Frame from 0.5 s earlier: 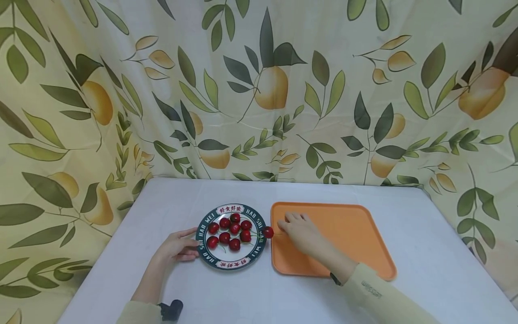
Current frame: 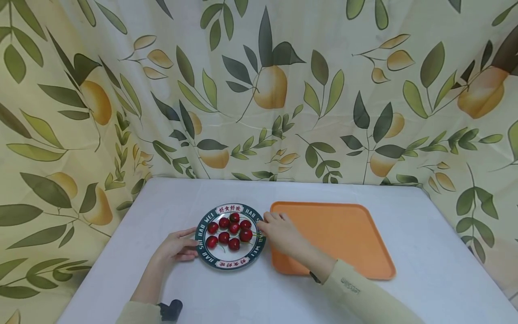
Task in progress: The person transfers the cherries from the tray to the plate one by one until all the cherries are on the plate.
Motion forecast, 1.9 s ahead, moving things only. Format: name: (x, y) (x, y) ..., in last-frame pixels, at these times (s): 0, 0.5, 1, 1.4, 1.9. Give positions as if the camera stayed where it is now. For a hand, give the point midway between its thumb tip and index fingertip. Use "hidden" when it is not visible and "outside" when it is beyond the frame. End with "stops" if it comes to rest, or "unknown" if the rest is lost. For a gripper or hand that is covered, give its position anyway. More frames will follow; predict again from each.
red cherry with stem: (247, 235) (231, 243) (225, 253) stops
right hand: (270, 232) (256, 241) (250, 249) (250, 249) unknown

